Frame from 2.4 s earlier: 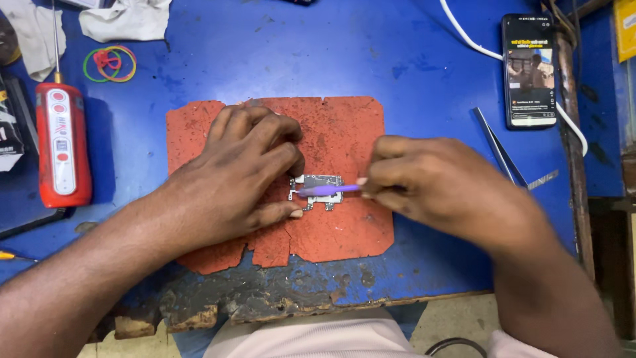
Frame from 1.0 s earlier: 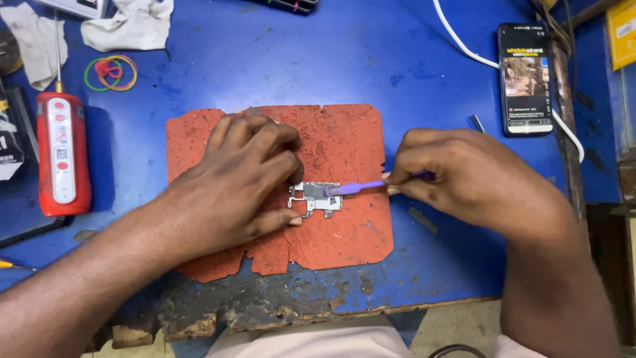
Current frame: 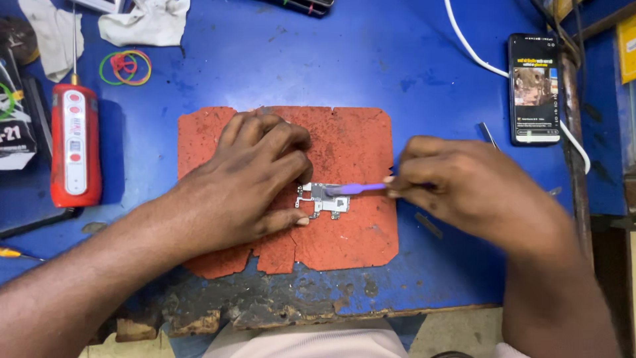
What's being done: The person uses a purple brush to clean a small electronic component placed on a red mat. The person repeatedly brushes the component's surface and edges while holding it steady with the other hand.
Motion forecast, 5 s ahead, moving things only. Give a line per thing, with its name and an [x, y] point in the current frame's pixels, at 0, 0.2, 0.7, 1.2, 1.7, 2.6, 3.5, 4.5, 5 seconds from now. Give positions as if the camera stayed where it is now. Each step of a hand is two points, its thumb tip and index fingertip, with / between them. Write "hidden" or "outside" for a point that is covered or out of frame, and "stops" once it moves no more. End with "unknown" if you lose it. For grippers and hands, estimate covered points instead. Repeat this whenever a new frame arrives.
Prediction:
purple brush: [364, 188] [345, 190] [360, 188] [348, 191] [369, 188] [359, 193] [341, 195] [344, 193] [359, 189]
right hand: [384, 196]/[380, 189] [378, 203]/[375, 195] [384, 196]/[379, 187] [395, 206]/[390, 196] [392, 196]/[390, 189] [392, 208]/[385, 197] [388, 204]/[384, 194] [383, 200]/[379, 191] [391, 204]/[387, 195]

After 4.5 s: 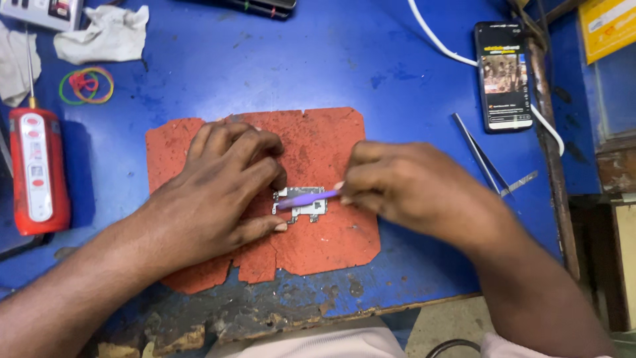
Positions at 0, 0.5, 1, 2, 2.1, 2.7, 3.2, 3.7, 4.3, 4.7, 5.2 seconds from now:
purple brush: [317, 197] [333, 192] [319, 191] [339, 190] [325, 195] [317, 195] [320, 188] [337, 183] stops
right hand: [356, 201]/[352, 192] [366, 204]/[361, 196] [352, 202]/[349, 193] [371, 197]/[367, 187] [375, 202]/[370, 192] [339, 202]/[329, 187] [356, 199]/[355, 191] [365, 195]/[362, 172] [363, 196]/[362, 172] [363, 194]/[361, 170] [364, 195]/[366, 168]

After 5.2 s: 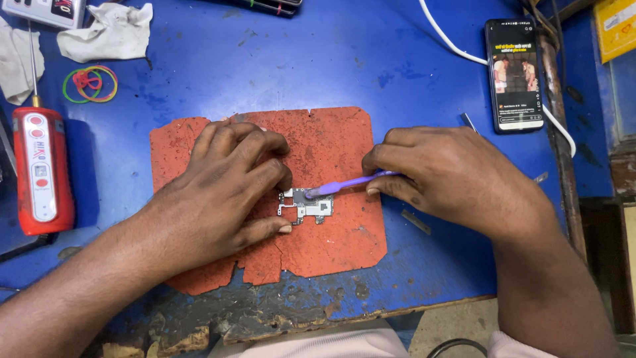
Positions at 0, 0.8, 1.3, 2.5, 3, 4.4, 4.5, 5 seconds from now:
right hand: [371, 197]/[373, 169] [371, 197]/[374, 171] [371, 198]/[373, 170] [376, 199]/[374, 174] [374, 195]/[371, 173] [380, 186]/[376, 171] [381, 186]/[376, 171] [375, 190]/[373, 174]

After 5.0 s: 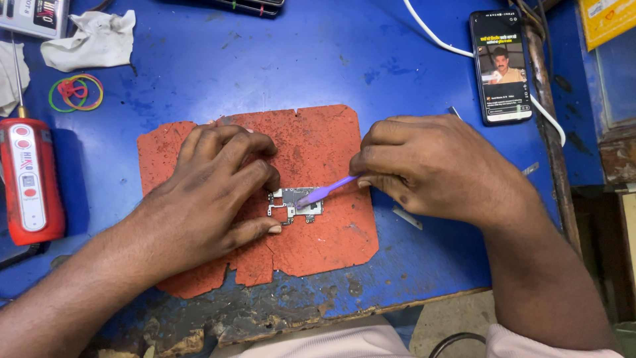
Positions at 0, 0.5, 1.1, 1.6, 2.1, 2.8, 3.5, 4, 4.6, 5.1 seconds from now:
purple brush: [333, 186] [332, 187] [332, 189] [333, 188] [334, 188] [330, 195] [331, 195] [329, 161] [315, 198] [323, 173]
left hand: [276, 235]/[269, 183] [276, 236]/[268, 183] [278, 235]/[268, 185] [278, 234]/[269, 186] [271, 218]/[286, 193] [299, 237]/[283, 184] [265, 215]/[299, 184] [278, 242]/[298, 173] [266, 231]/[297, 167] [265, 228]/[296, 164]
right hand: [362, 187]/[359, 171] [362, 187]/[357, 172] [362, 186]/[358, 173] [364, 185]/[356, 172] [367, 185]/[355, 171] [364, 188]/[354, 174] [366, 188]/[359, 170] [364, 145]/[358, 132] [338, 170]/[334, 173] [342, 155]/[341, 156]

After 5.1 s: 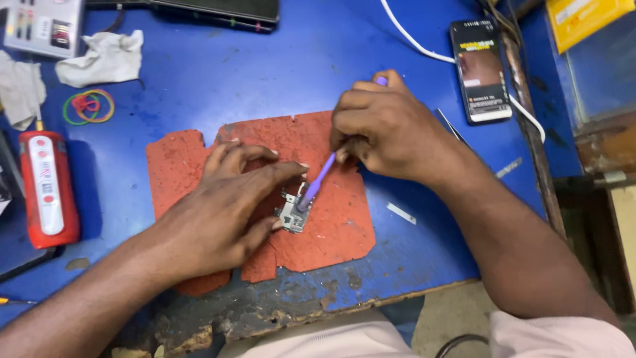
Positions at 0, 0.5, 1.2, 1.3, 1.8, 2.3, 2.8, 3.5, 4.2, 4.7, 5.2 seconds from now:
purple brush: [323, 174] [315, 183] [317, 174] [304, 199] [315, 177] [320, 180] [311, 201] [314, 187] [320, 172] [320, 167] [313, 189]

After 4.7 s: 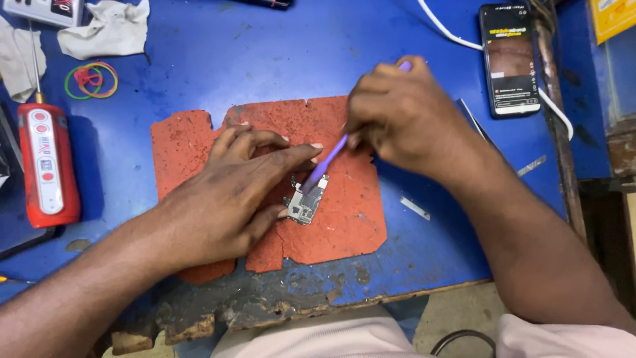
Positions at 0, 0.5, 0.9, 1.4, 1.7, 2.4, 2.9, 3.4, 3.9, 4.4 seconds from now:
purple brush: [332, 155] [322, 179] [332, 163] [330, 180] [335, 172] [332, 167] [329, 172] [311, 200] [324, 169] [326, 167]
right hand: [350, 145]/[353, 144] [357, 157]/[354, 160] [351, 146]/[352, 144] [356, 158]/[352, 160] [351, 156]/[348, 156] [354, 146]/[352, 147] [353, 155]/[350, 159] [344, 159]/[344, 164] [345, 150]/[348, 152] [353, 148]/[349, 150]

